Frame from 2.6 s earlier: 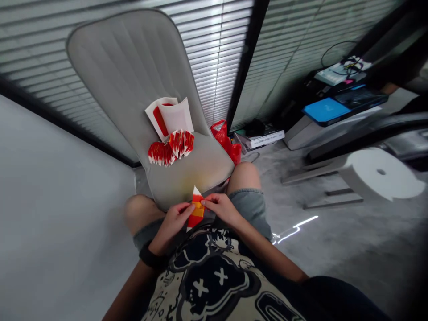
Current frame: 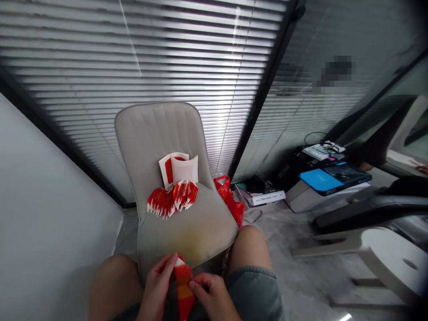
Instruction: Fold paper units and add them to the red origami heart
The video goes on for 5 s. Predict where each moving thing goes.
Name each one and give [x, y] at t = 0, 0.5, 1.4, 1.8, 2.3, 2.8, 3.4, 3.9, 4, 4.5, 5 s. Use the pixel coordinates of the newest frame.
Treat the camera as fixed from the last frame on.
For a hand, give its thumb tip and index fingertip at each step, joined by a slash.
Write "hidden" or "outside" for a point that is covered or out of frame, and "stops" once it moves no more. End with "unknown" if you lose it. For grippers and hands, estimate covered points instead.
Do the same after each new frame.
folded red and gold paper unit: [184, 289] [186, 292] [200, 199] [200, 197] [200, 198] [200, 198] [196, 198] [196, 199] [197, 200] [193, 200] [192, 198]
left hand: [177, 255]/[181, 259] [180, 256]/[184, 258] [176, 230]/[175, 227] [176, 229]/[174, 226] [192, 208]/[188, 204] [193, 203]/[187, 198] [191, 202]/[186, 196] [189, 203]/[186, 195] stops
right hand: [188, 281]/[189, 296] [190, 285]/[192, 299] [204, 197]/[204, 196] [205, 195]/[203, 195] [206, 194]/[202, 193] [206, 194]/[202, 192] [200, 195]/[198, 194] [201, 195]/[198, 194] [201, 196]/[198, 195] [198, 197]/[195, 195] [198, 196]/[194, 196]

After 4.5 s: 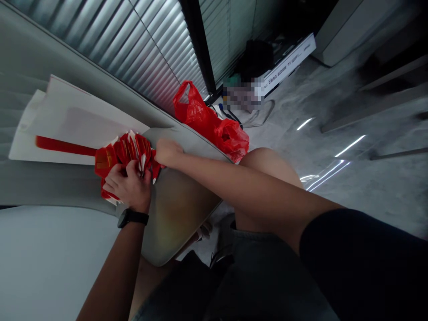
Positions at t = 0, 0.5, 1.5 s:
left hand: [147, 169]/[135, 162] [145, 170]/[131, 164] [177, 203]/[175, 196]
right hand: [157, 155]/[156, 153] [154, 154]/[155, 156] [157, 147]/[157, 151]

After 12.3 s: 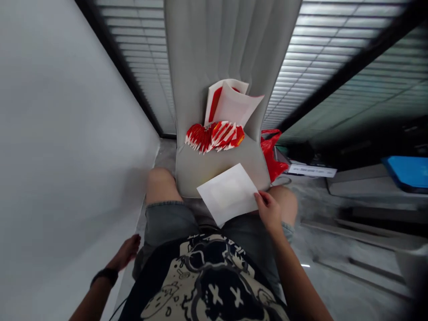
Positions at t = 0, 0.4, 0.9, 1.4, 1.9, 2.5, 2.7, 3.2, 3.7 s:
white paper sheet with red and gold square: [229, 193] [231, 181] [238, 178] [227, 177] [228, 178] [228, 178] [228, 178] [230, 183] [236, 182]
right hand: [255, 192]/[254, 192] [256, 183]/[257, 185] [261, 185]/[262, 185] [255, 183]/[254, 182] [238, 207]/[241, 203] [225, 195]/[223, 203] [229, 192]/[228, 200] [235, 199]/[234, 201] [236, 198]/[237, 199]

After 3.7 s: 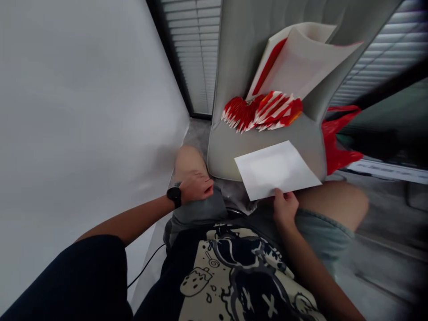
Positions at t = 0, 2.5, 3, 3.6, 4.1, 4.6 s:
white paper sheet with red and gold square: [276, 170] [265, 163] [263, 162] [265, 162] [263, 161] [268, 164]
left hand: [210, 187]/[207, 188] [243, 159]/[247, 157] [240, 158]/[244, 156] [236, 173]/[243, 169] [243, 164]/[240, 166] [252, 169]/[262, 161]
right hand: [275, 188]/[275, 189] [223, 175]/[228, 165] [284, 192]/[287, 172] [285, 188]/[279, 183] [286, 178]/[282, 183] [288, 179]/[285, 180]

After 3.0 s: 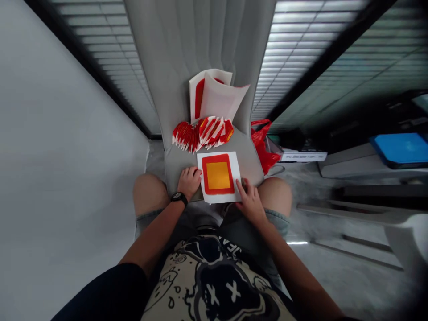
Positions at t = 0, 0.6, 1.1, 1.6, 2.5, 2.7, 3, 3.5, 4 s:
left hand: [198, 177]/[201, 174] [196, 193]/[201, 188] [199, 184]/[198, 186] [208, 187]/[214, 178] [212, 189]/[212, 178] [213, 190]/[212, 179] [213, 191]/[212, 180] [210, 188]/[212, 179] [210, 187]/[211, 178]
right hand: [239, 199]/[237, 181] [235, 198]/[231, 194] [236, 188]/[235, 192] [239, 186]/[238, 187] [222, 187]/[223, 176] stops

